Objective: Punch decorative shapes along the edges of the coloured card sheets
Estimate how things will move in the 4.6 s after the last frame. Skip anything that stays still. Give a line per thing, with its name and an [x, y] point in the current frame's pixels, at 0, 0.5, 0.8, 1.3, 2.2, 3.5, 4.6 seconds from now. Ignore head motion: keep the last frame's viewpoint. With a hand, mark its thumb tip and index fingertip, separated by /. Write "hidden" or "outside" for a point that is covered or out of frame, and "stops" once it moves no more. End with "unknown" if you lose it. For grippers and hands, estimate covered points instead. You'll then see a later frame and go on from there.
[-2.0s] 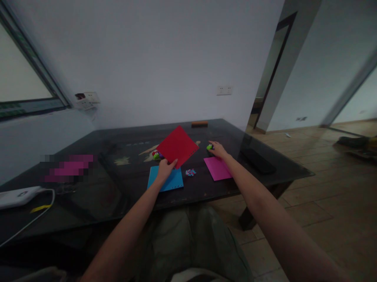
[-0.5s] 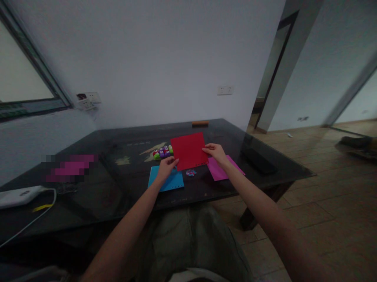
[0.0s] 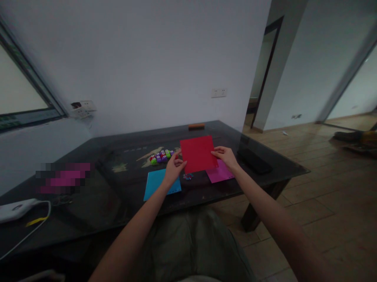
red card sheet: [199, 154] [221, 163] [221, 166] [221, 168] stops
left hand: [187, 163]/[182, 152] [210, 169]/[211, 167] [210, 171]/[212, 171] [210, 173]/[210, 173] [210, 174]/[211, 170] [153, 169]/[156, 166] [158, 178]/[158, 169]
right hand: [211, 153]/[213, 151] [231, 158]/[232, 156] [230, 161]/[231, 158] [230, 162]/[230, 160] [232, 163]/[231, 159] [187, 162]/[185, 160] [170, 177]/[171, 167]

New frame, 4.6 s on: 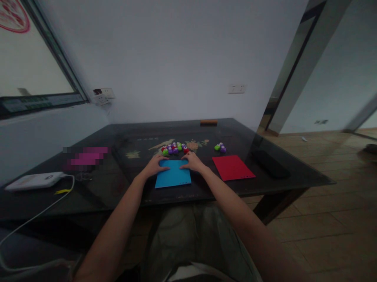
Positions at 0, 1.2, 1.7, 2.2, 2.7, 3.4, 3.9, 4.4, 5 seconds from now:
bright blue card sheet: [173, 173] [173, 170] [174, 159] [178, 150] [178, 149] [182, 145] [192, 137] [194, 136] [202, 131]
small red craft punch: [163, 149] [163, 149] [163, 149] [163, 149] [163, 149] [163, 149] [162, 147] [160, 150] [175, 143]
right hand: [180, 169]/[181, 160] [181, 165]/[183, 155] [183, 158]/[183, 159] [186, 153]/[186, 152] [185, 158]/[185, 157] [188, 154]/[188, 153] [193, 148]/[195, 149] [195, 147]/[196, 147] [201, 144]/[202, 144]

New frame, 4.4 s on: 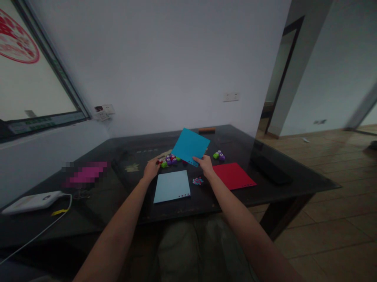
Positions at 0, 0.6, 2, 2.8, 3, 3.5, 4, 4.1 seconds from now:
bright blue card sheet: [190, 146] [198, 142] [201, 148] [199, 148] stops
small red craft punch: [159, 161] [173, 154] [189, 167] stops
left hand: [162, 162]/[162, 161] [176, 155]/[174, 150] [190, 165]/[190, 163] [191, 165]/[191, 165] stops
right hand: [193, 157]/[194, 157] [199, 154]/[200, 153] [201, 159]/[203, 157] [200, 159]/[201, 159] [199, 161]/[200, 160] [197, 162]/[199, 161] stops

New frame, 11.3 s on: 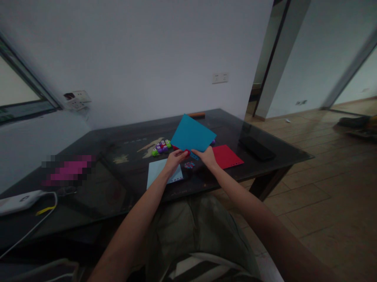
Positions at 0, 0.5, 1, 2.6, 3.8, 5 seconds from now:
bright blue card sheet: [193, 135] [193, 134] [213, 206] [230, 238] [229, 236] [211, 150]
small red craft punch: [187, 153] [186, 151] [192, 159] hidden [194, 205] hidden
left hand: [189, 153]/[187, 153] [189, 154]/[186, 150] [188, 166]/[191, 157] unknown
right hand: [192, 150]/[195, 145] [192, 150]/[195, 143] [210, 170]/[199, 167] [227, 214]/[211, 218] [231, 210]/[211, 214] [207, 164]/[204, 161]

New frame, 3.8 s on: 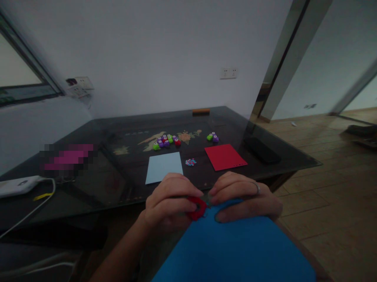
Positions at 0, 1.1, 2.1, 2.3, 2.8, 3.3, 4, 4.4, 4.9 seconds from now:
bright blue card sheet: [236, 249] [216, 149] [208, 150] [208, 150] [200, 134] [195, 132] [197, 134] [197, 133] [194, 135]
right hand: [238, 220]/[215, 220] [210, 163]/[207, 159] [208, 167]/[205, 160] [208, 166]/[205, 159] [197, 147]/[197, 145] [193, 146]/[194, 144] [195, 147]/[196, 146] [195, 148]/[196, 146] [199, 145]/[202, 142]

